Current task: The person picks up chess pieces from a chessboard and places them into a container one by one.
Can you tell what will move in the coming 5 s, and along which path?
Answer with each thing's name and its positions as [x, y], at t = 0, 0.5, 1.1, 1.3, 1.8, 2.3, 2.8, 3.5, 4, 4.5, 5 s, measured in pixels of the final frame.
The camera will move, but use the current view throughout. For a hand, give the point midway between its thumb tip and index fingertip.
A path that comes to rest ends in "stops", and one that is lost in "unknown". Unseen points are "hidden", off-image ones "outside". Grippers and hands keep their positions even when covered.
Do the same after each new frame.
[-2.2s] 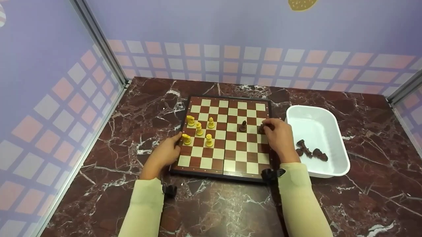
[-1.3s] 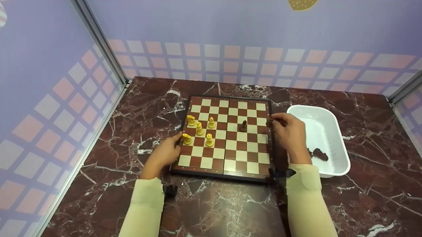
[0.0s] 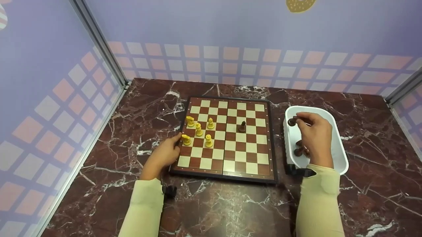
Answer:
dark brown chess piece: [292, 122] [295, 124] [295, 139] stops
right hand: [295, 114] [298, 116] [296, 116] [293, 115] [288, 115] [279, 113] [270, 114] [256, 117] [249, 118] [244, 120] [241, 120]

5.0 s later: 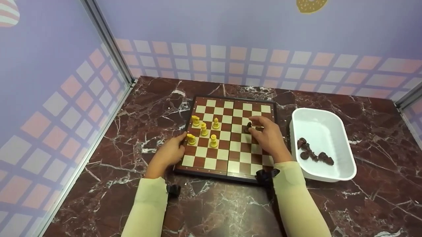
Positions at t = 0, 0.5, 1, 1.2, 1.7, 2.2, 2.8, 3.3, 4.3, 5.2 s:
dark brown chess piece: [248, 128] [247, 129] [247, 129] [248, 129] [251, 128] [255, 127] [262, 125] [270, 124] [291, 123] [302, 125]
right hand: [246, 121] [245, 123] [247, 125] [248, 124] [251, 121] [255, 120] [263, 117] [272, 116] [293, 113] [304, 116]

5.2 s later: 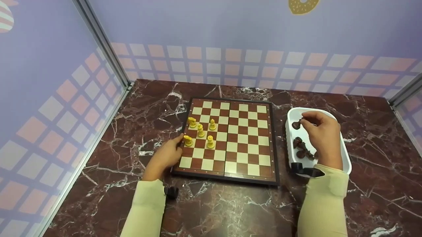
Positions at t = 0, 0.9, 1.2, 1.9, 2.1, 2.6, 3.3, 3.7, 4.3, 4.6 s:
dark brown chess piece: [297, 124] [300, 130] [300, 132] [296, 138] stops
right hand: [298, 115] [301, 120] [301, 122] [302, 119] [301, 119] [293, 117] [278, 116] [270, 117] [253, 120] [247, 123]

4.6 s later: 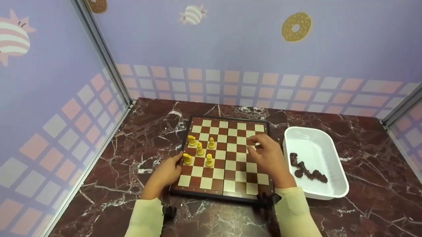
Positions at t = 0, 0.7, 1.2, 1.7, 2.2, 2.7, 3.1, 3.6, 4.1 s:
yellow chess piece: [209, 161] [209, 161] [209, 161] [209, 161] [208, 161] [210, 162] [212, 160] [219, 153] [229, 150]
right hand: [245, 141] [231, 146] [218, 153] [207, 156] [205, 156] [205, 157] [208, 155] [218, 148] [228, 144]

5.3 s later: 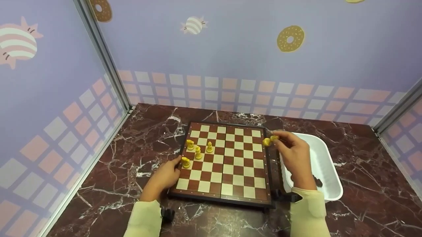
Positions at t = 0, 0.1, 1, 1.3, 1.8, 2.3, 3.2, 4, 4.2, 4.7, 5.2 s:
yellow chess piece: [269, 141] [272, 140] [289, 141] [293, 144] [295, 150] [291, 171] stops
right hand: [270, 134] [273, 133] [292, 133] [295, 135] [296, 140] [297, 140] [282, 138] [253, 133] [246, 132] [229, 135] [219, 137]

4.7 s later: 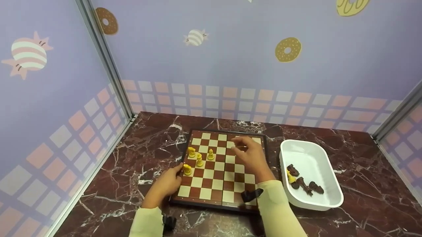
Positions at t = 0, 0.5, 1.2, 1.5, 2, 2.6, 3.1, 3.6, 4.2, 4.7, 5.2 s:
yellow chess bishop: [210, 155] [210, 155] [210, 155] [210, 155] [210, 156] [210, 156] [210, 156] [212, 154] [217, 156] [223, 158] [232, 156]
right hand: [230, 142] [220, 144] [211, 147] [209, 147] [206, 149] [207, 149] [206, 148] [208, 148] [213, 150] [220, 151] [228, 150]

